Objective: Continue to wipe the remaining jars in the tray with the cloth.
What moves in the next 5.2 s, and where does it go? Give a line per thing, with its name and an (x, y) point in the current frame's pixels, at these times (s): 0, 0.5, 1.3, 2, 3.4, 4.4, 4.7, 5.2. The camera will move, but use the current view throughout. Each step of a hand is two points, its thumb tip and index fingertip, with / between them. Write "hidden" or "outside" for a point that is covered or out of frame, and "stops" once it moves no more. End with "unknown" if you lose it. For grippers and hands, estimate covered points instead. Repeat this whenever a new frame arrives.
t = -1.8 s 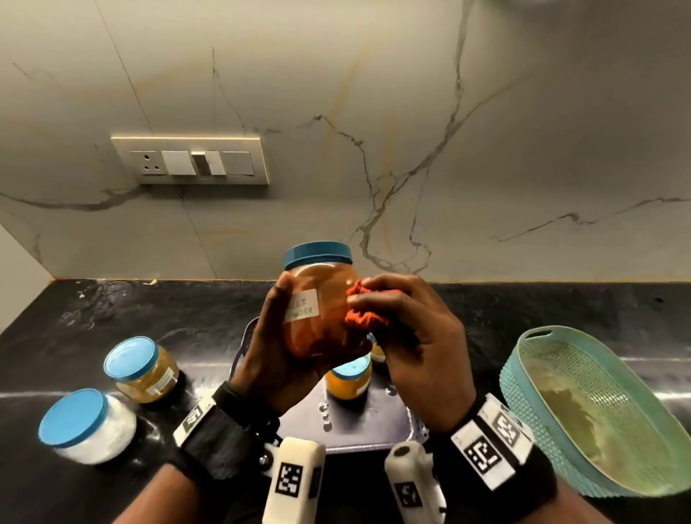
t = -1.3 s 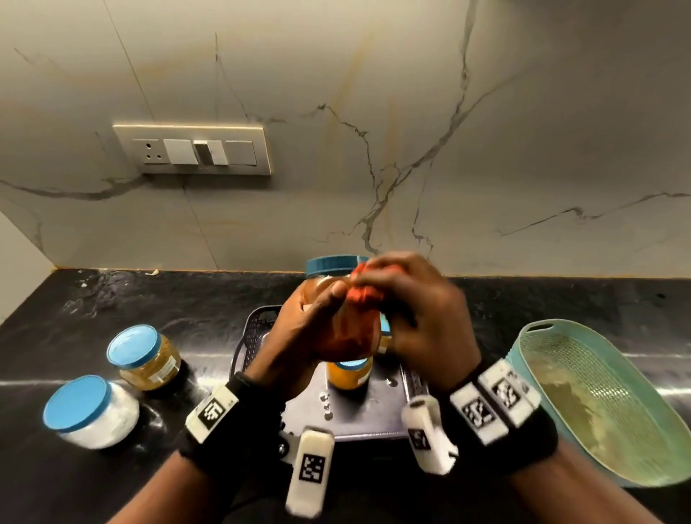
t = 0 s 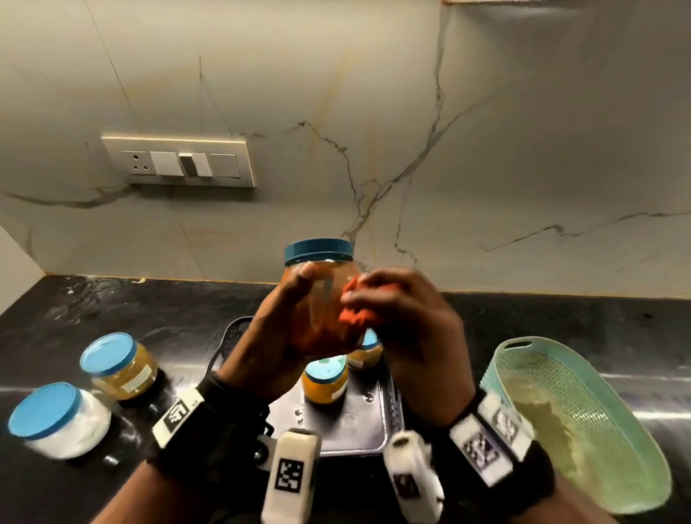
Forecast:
blue-lidded jar of red chilli powder: (323, 297) (317, 299) (332, 319) (307, 301) (300, 310) (325, 313) (316, 320) (320, 327)
orange-red cloth: (360, 305) (353, 336) (373, 286) (349, 309) (337, 344) (353, 323) (334, 344) (332, 324)
left hand: (322, 280)/(352, 271) (315, 280)/(349, 271) (341, 298)/(354, 289) (301, 283)/(327, 266) (305, 300)/(324, 276) (320, 286)/(344, 284) (324, 298)/(342, 299) (324, 301)/(348, 297)
right hand: (361, 316)/(351, 301) (351, 341)/(341, 326) (368, 303)/(358, 280) (344, 320)/(335, 304) (335, 352)/(327, 337) (356, 335)/(344, 304) (350, 358)/(327, 312) (360, 330)/(338, 307)

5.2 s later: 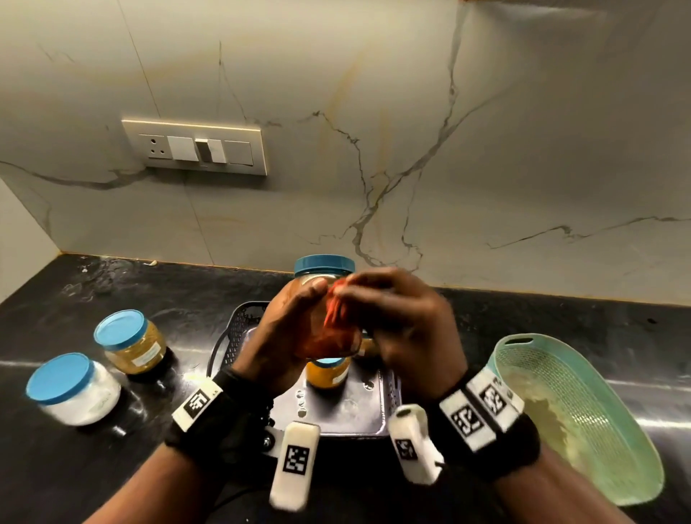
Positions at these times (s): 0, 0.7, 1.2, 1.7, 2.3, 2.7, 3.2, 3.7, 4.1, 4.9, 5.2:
blue-lidded jar of red chilli powder: (326, 307) (304, 306) (230, 300) (151, 293) (205, 280) (214, 282) (213, 279) (221, 288) (210, 282) (138, 282) (143, 357)
orange-red cloth: (338, 305) (332, 294) (263, 318) (172, 311) (207, 339) (215, 330) (223, 310) (244, 279) (270, 300) (253, 325) (251, 335)
left hand: (331, 281)/(354, 280) (292, 274)/(323, 277) (220, 281)/(273, 273) (123, 276)/(208, 272) (204, 256)/(245, 263) (205, 252)/(251, 258) (195, 255)/(252, 258) (229, 260)/(259, 267) (194, 254)/(245, 255) (150, 301)/(149, 251) (135, 379)/(145, 320)
right hand: (364, 312)/(344, 288) (364, 334)/(337, 273) (282, 329)/(268, 296) (203, 325)/(172, 290) (220, 337)/(198, 314) (227, 329)/(205, 309) (226, 322)/(217, 288) (248, 291)/(238, 261) (251, 311)/(262, 286) (238, 334)/(245, 315) (236, 342)/(244, 325)

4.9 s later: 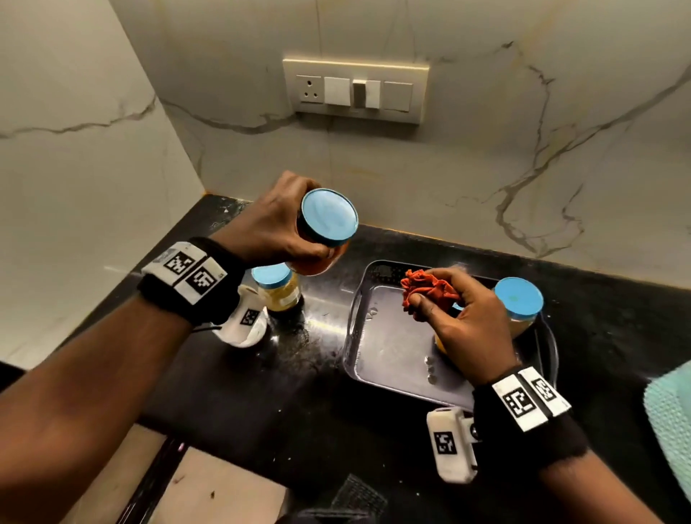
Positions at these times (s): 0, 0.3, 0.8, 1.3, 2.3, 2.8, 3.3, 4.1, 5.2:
blue-lidded jar of red chilli powder: (323, 231) (308, 302) (295, 320) stops
orange-red cloth: (428, 291) (422, 301) (426, 310) (544, 329) (582, 312) (486, 290) (499, 274) (466, 285) (489, 339)
blue-lidded jar of chicken masala: (447, 335) (447, 335) (447, 335) (447, 335) (484, 308) (467, 310) (452, 301) (449, 298) (461, 303)
left hand: (334, 252)/(323, 200) (303, 322)/(303, 267) (281, 337)/(300, 280) (439, 340)/(423, 276) (499, 340)/(471, 270) (486, 344)/(479, 274) (472, 340)/(464, 270) (472, 338)/(474, 275) (481, 353)/(479, 283)
right hand: (411, 297)/(418, 278) (408, 306)/(413, 288) (410, 317)/(416, 300) (523, 329)/(534, 312) (573, 317)/(578, 292) (496, 304)/(480, 273) (500, 277)/(492, 256) (475, 299)/(456, 273) (496, 333)/(481, 320)

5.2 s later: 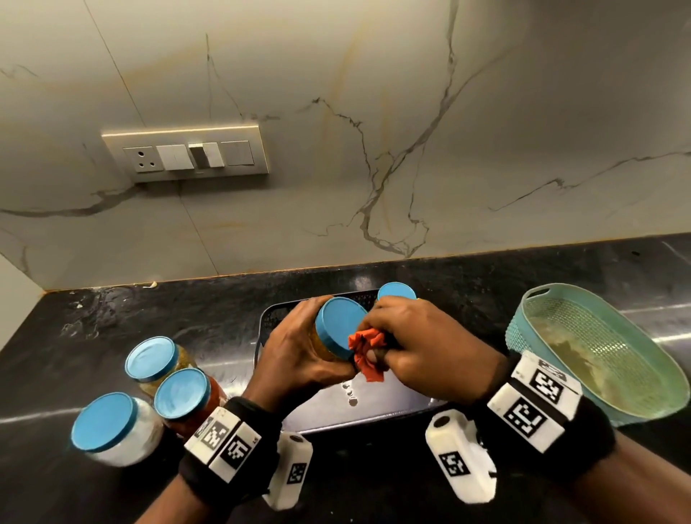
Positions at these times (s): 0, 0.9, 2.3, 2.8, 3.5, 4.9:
orange-red cloth: (368, 352) (373, 306) (375, 321) (427, 348) (417, 336) (403, 293)
blue-lidded jar of chicken masala: (337, 330) (357, 331) (367, 335) (375, 307) (359, 315) (357, 333)
left hand: (367, 366)/(348, 306) (377, 366)/(366, 309) (398, 357)/(382, 309) (405, 339)/(371, 287) (389, 349)/(356, 291) (383, 347)/(361, 292)
right hand: (371, 345)/(357, 338) (380, 308)/(363, 295) (391, 325)/(370, 320) (423, 349)/(410, 346) (415, 336)/(403, 329) (400, 295)/(388, 286)

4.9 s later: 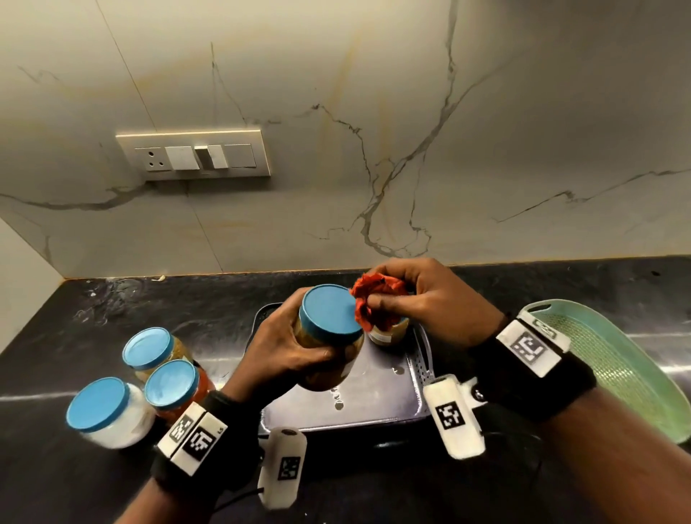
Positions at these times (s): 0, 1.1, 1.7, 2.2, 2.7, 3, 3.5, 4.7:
orange-red cloth: (377, 298) (308, 344) (319, 303) (332, 346) (368, 292) (356, 328) (357, 311) (292, 331)
blue-lidded jar of chicken masala: (328, 335) (297, 314) (310, 315) (307, 312) (335, 311) (324, 306) (333, 298) (236, 296)
left hand: (351, 351)/(339, 296) (296, 285)/(320, 294) (301, 283)/(330, 289) (292, 286)/(331, 283) (319, 282)/(355, 279) (298, 281)/(344, 278) (302, 266)/(333, 270) (203, 280)/(270, 271)
right hand: (373, 300)/(363, 291) (324, 344)/(297, 332) (334, 307)/(312, 288) (346, 354)/(324, 334) (379, 296)/(360, 277) (366, 334)/(348, 312) (366, 319)/(349, 299) (289, 341)/(268, 326)

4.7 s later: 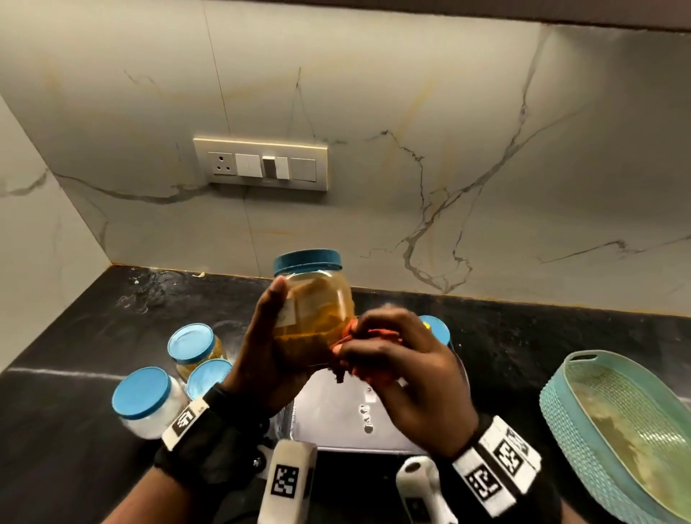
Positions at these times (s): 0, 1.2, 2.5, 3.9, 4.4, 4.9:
orange-red cloth: (365, 350) (398, 294) (405, 383) (376, 360) (380, 290) (367, 319)
blue-lidded jar of chicken masala: (313, 308) (353, 310) (387, 307) (352, 300) (344, 301) (341, 293)
left hand: (294, 291)/(341, 286) (351, 295)/(373, 281) (393, 285)/(391, 279) (362, 283)/(358, 268) (346, 279)/(358, 268) (341, 275)/(361, 267)
right hand: (360, 360)/(344, 343) (396, 298)/(386, 275) (405, 367)/(386, 353) (377, 352)/(358, 343) (384, 292)/(367, 274) (372, 329)/(356, 311)

